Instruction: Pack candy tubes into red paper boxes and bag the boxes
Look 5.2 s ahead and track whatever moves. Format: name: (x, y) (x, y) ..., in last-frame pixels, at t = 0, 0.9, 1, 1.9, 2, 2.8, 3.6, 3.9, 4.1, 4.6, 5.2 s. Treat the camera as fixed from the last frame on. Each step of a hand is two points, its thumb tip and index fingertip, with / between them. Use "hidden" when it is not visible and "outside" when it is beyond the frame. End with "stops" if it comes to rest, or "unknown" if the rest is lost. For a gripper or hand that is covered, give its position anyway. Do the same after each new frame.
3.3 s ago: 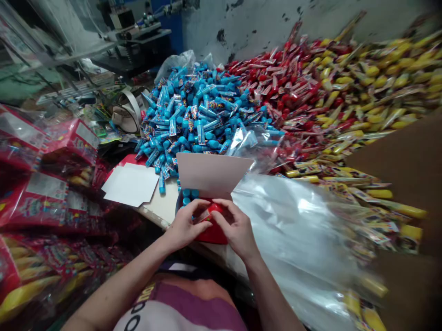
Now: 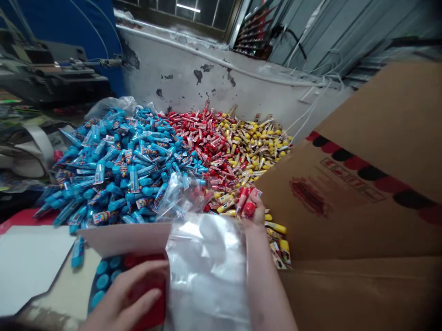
red candy tube: (249, 206) (141, 293) (142, 293) (153, 258) (151, 260) hidden hidden hidden hidden hidden hidden
red candy tube: (244, 198) (123, 305) (125, 307) (58, 315) (60, 315) (123, 293) (131, 273) (127, 272) (128, 268) (128, 271) hidden
red candy tube: (241, 201) (114, 308) (116, 308) (51, 312) (54, 312) (119, 281) (63, 304) (69, 301) (73, 299) (65, 305) (117, 297)
left hand: (158, 287)/(167, 263) outside/(138, 289) outside/(136, 291) (80, 322)/(75, 287) (82, 321)/(77, 286) (111, 320)/(118, 269) (79, 314)/(75, 285) unknown
right hand: (248, 194)/(241, 191) (130, 316)/(137, 282) (135, 310)/(135, 290) (146, 262)/(155, 248) (143, 262)/(151, 249) (100, 326)/(123, 281) (131, 280)/(131, 279) (129, 276)/(127, 278) (129, 274)/(127, 277) (126, 280)/(127, 266) (130, 289)/(134, 263)

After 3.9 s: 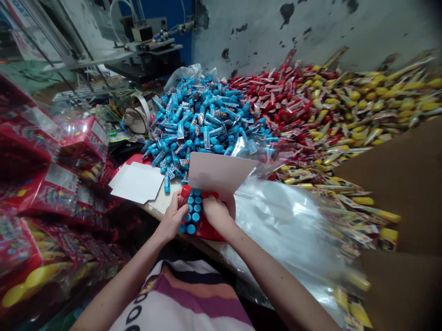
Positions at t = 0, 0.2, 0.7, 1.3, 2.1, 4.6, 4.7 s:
red candy tube: (182, 198) (185, 197) (181, 199) (209, 207) (215, 201) hidden hidden
right hand: (209, 203)/(204, 206) (208, 202)/(204, 205) (207, 205)/(206, 197) (218, 204)/(217, 191) (218, 209)/(212, 203) unknown

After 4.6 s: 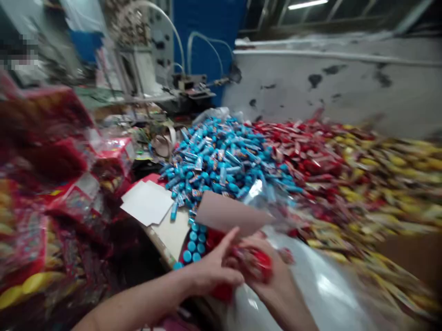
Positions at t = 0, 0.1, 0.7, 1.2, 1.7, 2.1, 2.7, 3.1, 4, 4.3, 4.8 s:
red candy tube: hidden (241, 266) (218, 271) (278, 287) (230, 268) (226, 270) (212, 253) (211, 254) (208, 256) stops
red candy tube: hidden (266, 270) (247, 265) (215, 241) (196, 227) (192, 228) (195, 229) (211, 247) (219, 265) (216, 259) (217, 259)
red candy tube: hidden (233, 259) (208, 268) (192, 245) (175, 235) (172, 235) (174, 236) (176, 240) (180, 248) (186, 253) (199, 272)
red candy tube: hidden (228, 253) (209, 238) (180, 227) (163, 219) (160, 218) (162, 219) (164, 222) (171, 228) (178, 231) (189, 241)
left hand: (244, 287)/(236, 232) (235, 269)/(235, 235) (223, 250)/(223, 243) (191, 234)/(192, 230) (172, 228)/(176, 222) stops

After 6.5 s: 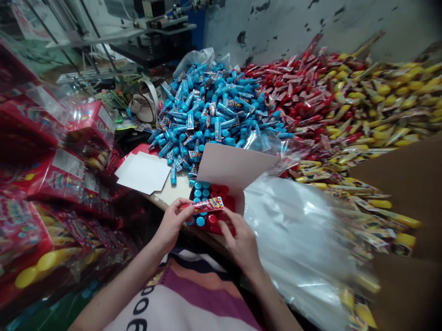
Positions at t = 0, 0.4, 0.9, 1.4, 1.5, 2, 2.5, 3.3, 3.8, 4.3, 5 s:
red candy tube: (204, 206) (212, 220) stops
red candy tube: hidden hidden hidden hidden hidden hidden hidden hidden hidden (336, 188) (266, 230)
red candy tube: hidden hidden hidden hidden hidden hidden hidden hidden hidden (321, 199) (209, 206)
left hand: (195, 205)/(193, 205) (219, 227)/(220, 213) (203, 229)/(211, 219) (203, 230)/(210, 222) (202, 229)/(210, 223) (201, 226)/(209, 223) (201, 229)/(207, 224) (209, 224)/(219, 212) unknown
right hand: (222, 221)/(220, 208) (219, 226)/(217, 198) (221, 216)/(222, 205) (215, 215)/(212, 202) (215, 215)/(211, 203) (215, 215)/(212, 208) (217, 212)/(213, 200) (312, 178)/(312, 168) unknown

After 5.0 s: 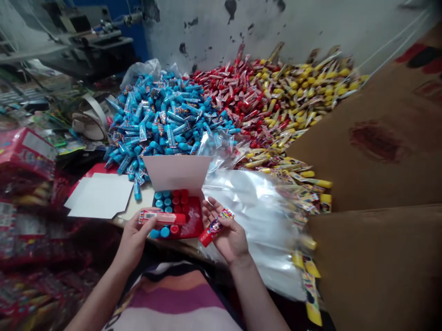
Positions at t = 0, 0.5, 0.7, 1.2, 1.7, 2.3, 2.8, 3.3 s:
red candy tube: (215, 227) (192, 216) (189, 226) (189, 214) (197, 221) (183, 220) stops
red candy tube: (162, 218) (189, 257) (189, 249) (189, 232) (141, 220) (155, 219) (172, 231) (181, 231)
left hand: (156, 215)/(158, 210) (191, 231)/(193, 243) (185, 225)/(188, 233) (176, 213)/(182, 218) (126, 215)/(133, 212) (146, 221)/(145, 213) (161, 251)/(170, 253) (169, 236)/(177, 227)
right hand: (217, 218)/(208, 199) (182, 220)/(169, 208) (187, 209)/(176, 201) (196, 223)/(199, 211) (201, 226)/(199, 217) (183, 222)/(181, 222) (185, 216)/(181, 208) (184, 233)/(183, 226)

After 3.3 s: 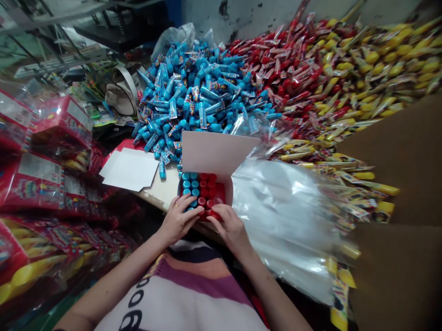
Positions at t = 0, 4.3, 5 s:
yellow candy tube: hidden (230, 214) (163, 193)
yellow candy tube: hidden (267, 210) (238, 194)
yellow candy tube: hidden (281, 187) (282, 202)
yellow candy tube: hidden (301, 187) (275, 191)
left hand: (196, 216)/(204, 210) (240, 209)/(239, 202) (178, 201)/(168, 181)
right hand: (213, 216)/(212, 210) (271, 193)/(270, 181) (232, 196)/(231, 189)

